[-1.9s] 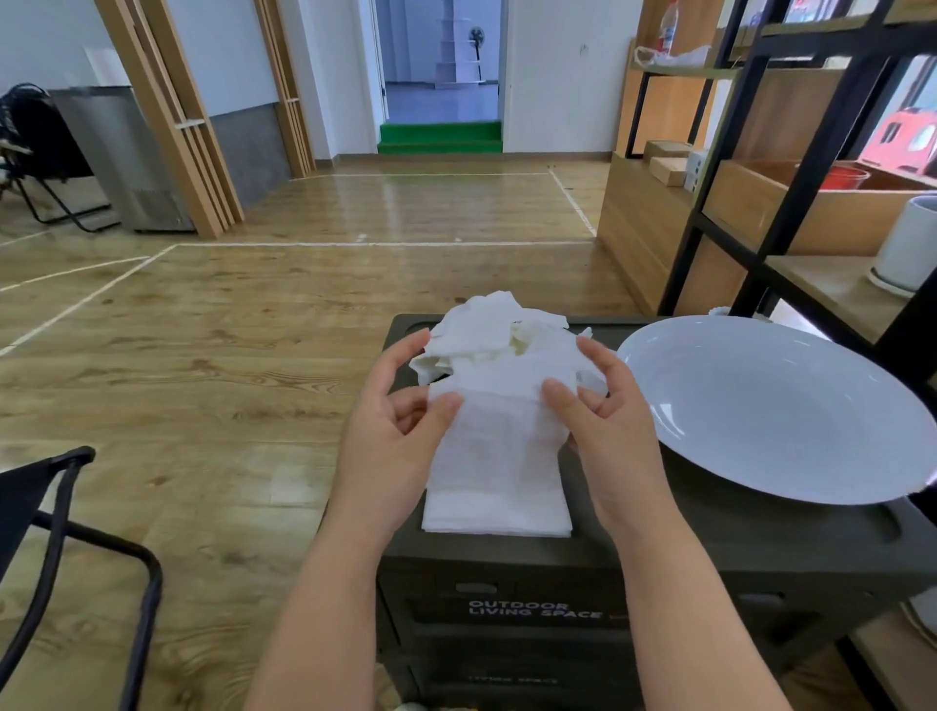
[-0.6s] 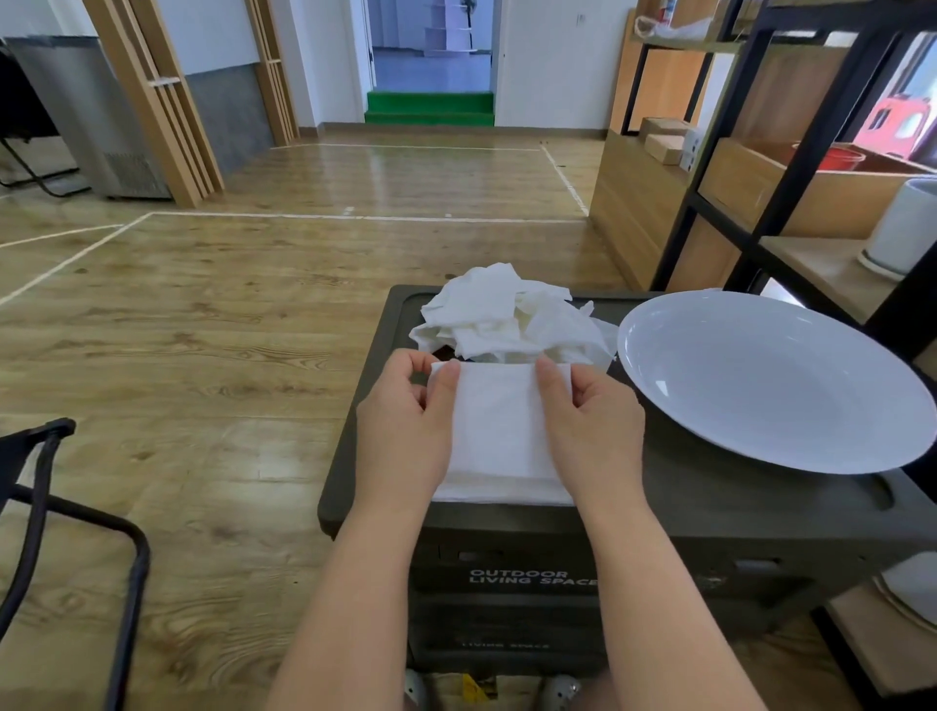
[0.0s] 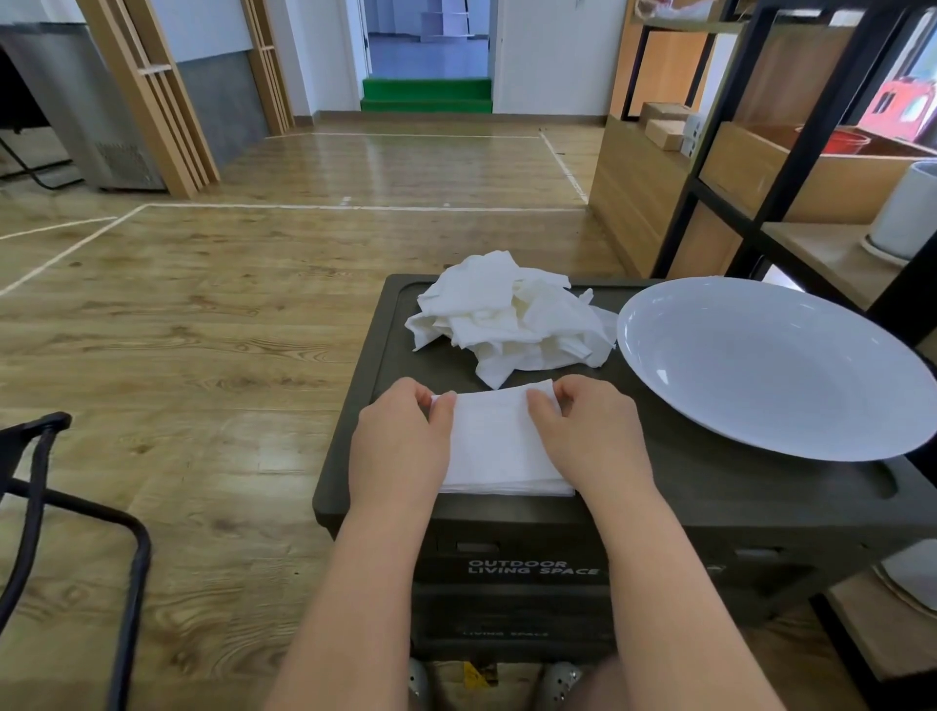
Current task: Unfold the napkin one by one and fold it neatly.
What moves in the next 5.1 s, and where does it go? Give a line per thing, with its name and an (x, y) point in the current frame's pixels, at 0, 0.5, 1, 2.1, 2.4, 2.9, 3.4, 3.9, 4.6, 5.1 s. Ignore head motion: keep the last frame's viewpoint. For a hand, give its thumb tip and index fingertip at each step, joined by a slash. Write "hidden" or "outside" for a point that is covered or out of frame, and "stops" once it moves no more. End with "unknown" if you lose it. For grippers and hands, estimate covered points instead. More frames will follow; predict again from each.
white paper napkin: (495, 435) (492, 447) (495, 446) (526, 438) (526, 438) hidden hidden hidden hidden hidden
white paper napkin: hidden hidden hidden (443, 307) (453, 328) (497, 413) (491, 438) (495, 444) (493, 453) (490, 462)
white paper napkin: hidden hidden hidden hidden hidden hidden hidden hidden (485, 269) (517, 269)
left hand: (444, 381)/(434, 400) (443, 395)/(427, 408) (423, 399)/(410, 410) (487, 291)/(504, 306) (488, 270)/(491, 307) (459, 350)/(470, 383) (441, 376)/(433, 402) (445, 389)/(435, 411) (447, 374)/(425, 378) (497, 288)/(508, 280)
right hand: (541, 386)/(561, 424) (533, 402)/(555, 418) (553, 402)/(573, 409) (589, 366)/(582, 396) (584, 357)/(581, 373) (534, 361)/(527, 379) (537, 391)/(552, 424) (542, 401)/(553, 417) (537, 400)/(561, 404) (562, 351)/(580, 366)

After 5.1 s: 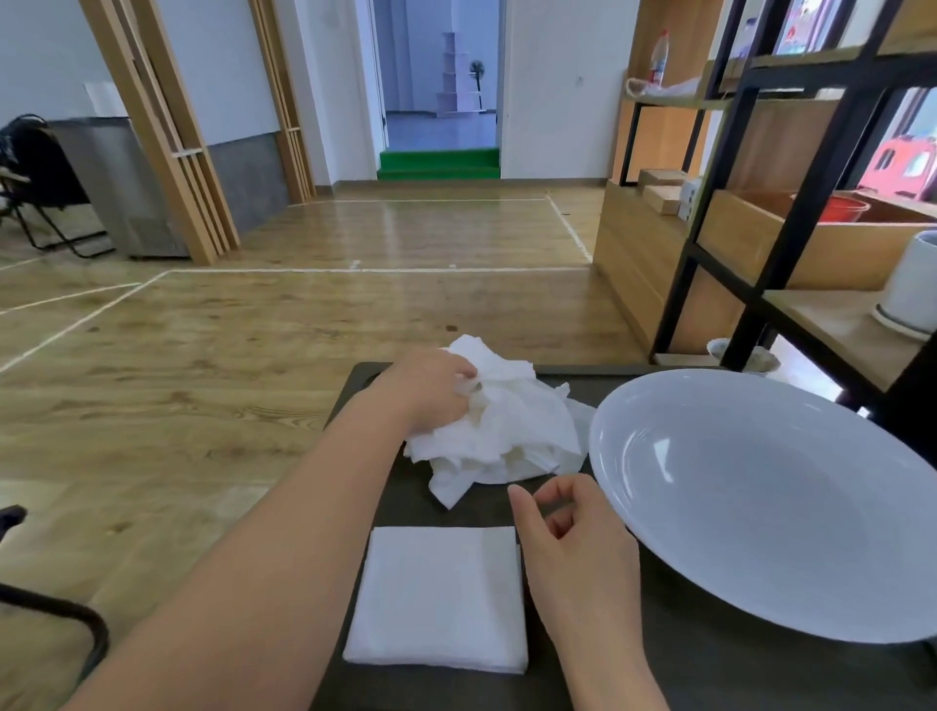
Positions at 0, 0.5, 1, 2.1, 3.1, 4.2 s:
white paper napkin: (480, 367) (472, 370) (431, 520) (443, 580) (443, 596) (443, 596)
left hand: (458, 388)/(473, 375) (460, 354)/(469, 365) (424, 482)/(403, 510) (389, 525)/(370, 545) (426, 354)/(422, 345) (445, 362)/(456, 377)
right hand: (512, 479)/(532, 498) (510, 473)/(525, 493) (473, 483)/(467, 499) (491, 525)/(515, 556) (512, 502)/(526, 524) (525, 485)/(531, 503)

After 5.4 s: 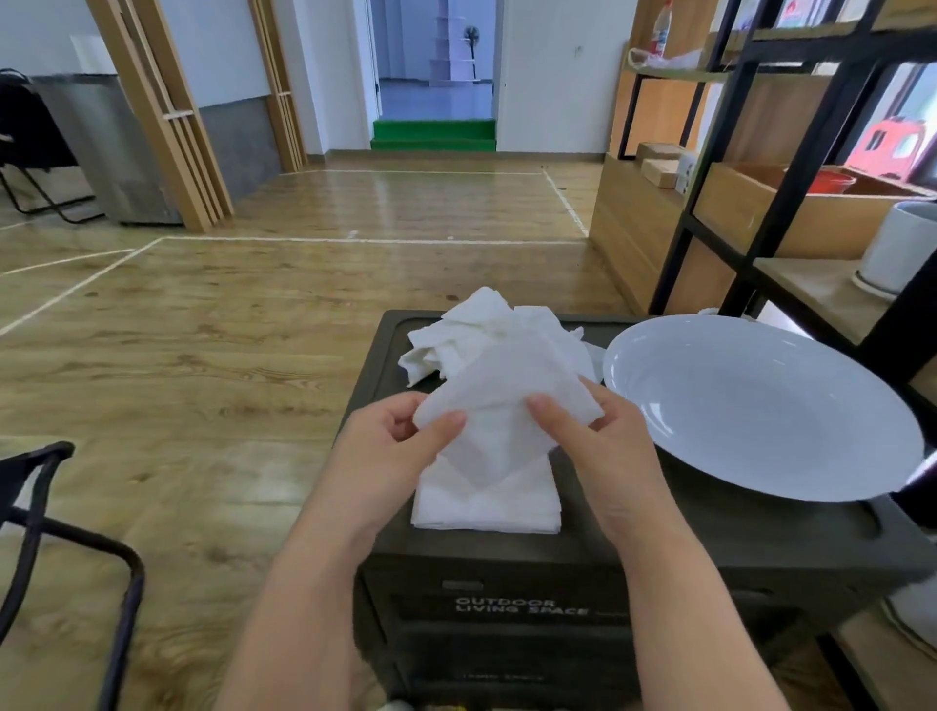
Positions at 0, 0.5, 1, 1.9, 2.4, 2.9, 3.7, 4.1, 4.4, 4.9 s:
white paper napkin: (505, 406) (488, 456) (485, 479) (490, 503) stops
white paper napkin: hidden (544, 348) (544, 348) (544, 348) (569, 350) (581, 337) (482, 385) (490, 373) (496, 414) (486, 408)
left hand: (460, 410)/(469, 409) (446, 415)/(441, 450) (437, 439)/(424, 464) (486, 354)/(479, 367) (599, 353)/(596, 342) (598, 299)/(612, 311) (391, 348)/(442, 355) (456, 407)/(461, 365) (443, 393)/(422, 326) (440, 398)/(434, 330)
right hand: (525, 391)/(533, 374) (527, 403)/(536, 438) (522, 422)/(539, 445) (555, 394)/(561, 391) (604, 361)/(599, 361) (591, 350)/(630, 309) (537, 371)/(519, 363) (535, 369)/(521, 355) (544, 375)/(534, 372) (529, 409)/(527, 348)

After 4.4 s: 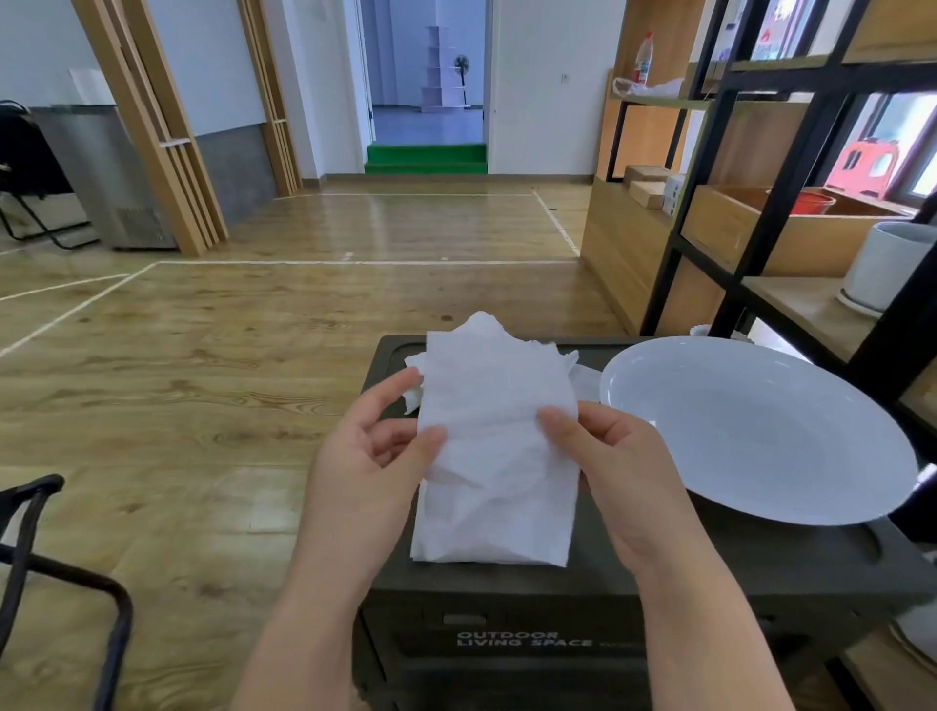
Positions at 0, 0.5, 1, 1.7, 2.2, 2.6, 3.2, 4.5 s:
white paper napkin: (495, 443) (485, 438) (499, 451) (485, 461) (489, 488) (485, 509) (481, 515) (492, 536)
left hand: (443, 425)/(421, 360) (440, 431)/(433, 364) (414, 392)/(462, 400) (431, 401)/(460, 421) (432, 425)/(420, 476) (432, 446)/(423, 470) (434, 457)/(395, 455) (475, 445)/(471, 452)
right hand: (542, 405)/(532, 402) (528, 440)/(525, 380) (552, 441)/(541, 463) (520, 406)/(508, 437) (530, 422)/(547, 481) (528, 448)/(546, 489) (524, 460)/(544, 460) (499, 459)/(494, 454)

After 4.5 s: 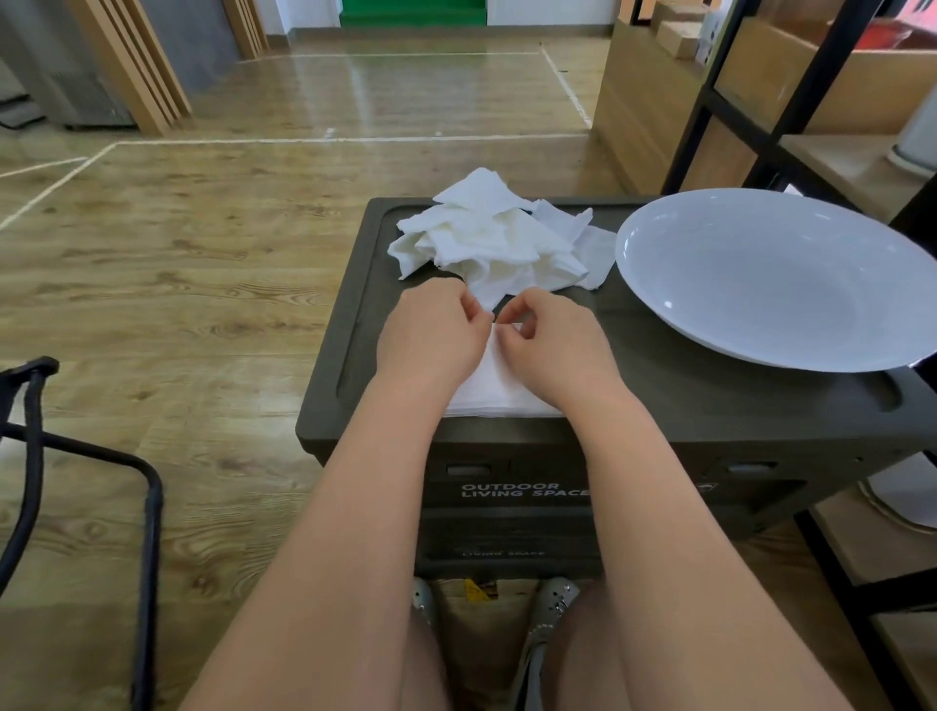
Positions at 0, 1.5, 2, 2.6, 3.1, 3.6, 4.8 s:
white paper napkin: (482, 192) (485, 210) (484, 303) (493, 332) (486, 354) (487, 356) (483, 369)
left hand: (477, 303)/(473, 312) (449, 161)/(467, 175) (442, 236)/(471, 248) (447, 278)/(431, 311) (442, 304)/(418, 327) (411, 307)/(392, 358) (458, 309)/(442, 317)
right hand: (503, 317)/(498, 314) (566, 200)/(589, 163) (504, 261)/(490, 236) (522, 280)/(539, 319) (520, 305)/(545, 329) (552, 303)/(562, 335) (497, 304)/(504, 317)

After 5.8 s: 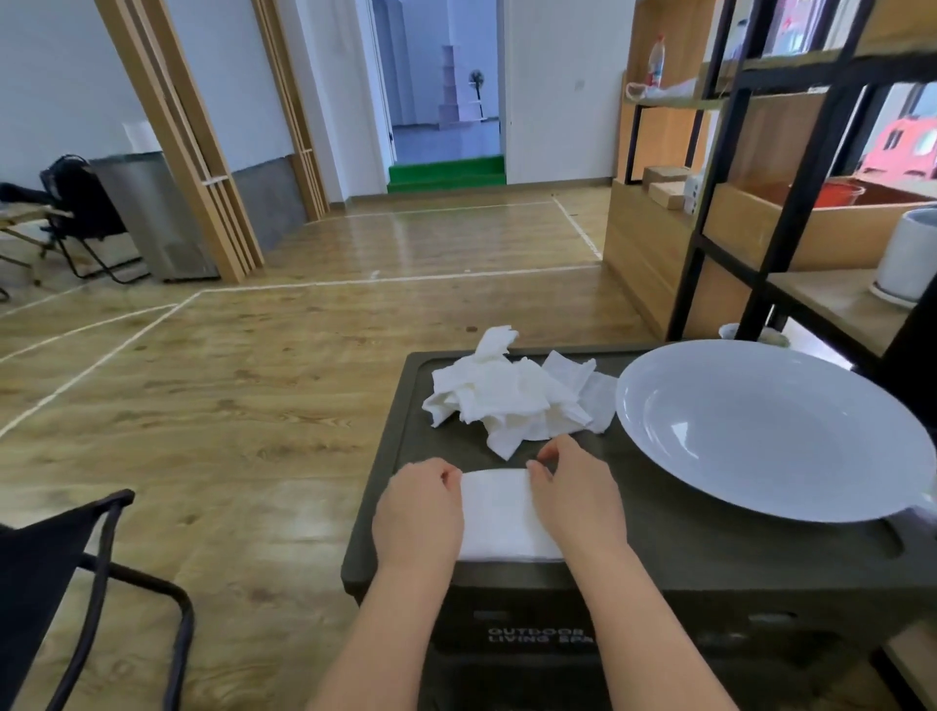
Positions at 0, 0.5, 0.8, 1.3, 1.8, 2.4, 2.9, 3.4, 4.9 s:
white paper napkin: (493, 344) (493, 344) (507, 336) (508, 312) (523, 391) (516, 387) (488, 392) (520, 426) (497, 488)
left hand: (447, 456)/(451, 460) (490, 319)/(477, 327) (519, 339)/(507, 348) (505, 292)/(513, 289) (518, 366)/(521, 360) (443, 382)/(464, 389) (454, 394)/(481, 376) (507, 434)/(505, 414) (450, 453)/(432, 491)
right hand: (532, 453)/(539, 448) (555, 415)/(555, 413) (549, 404)/(544, 405) (550, 402)/(543, 400) (528, 389)/(533, 395) (589, 376)/(576, 387) (555, 386)/(556, 372) (545, 401)/(524, 391) (532, 441)/(546, 464)

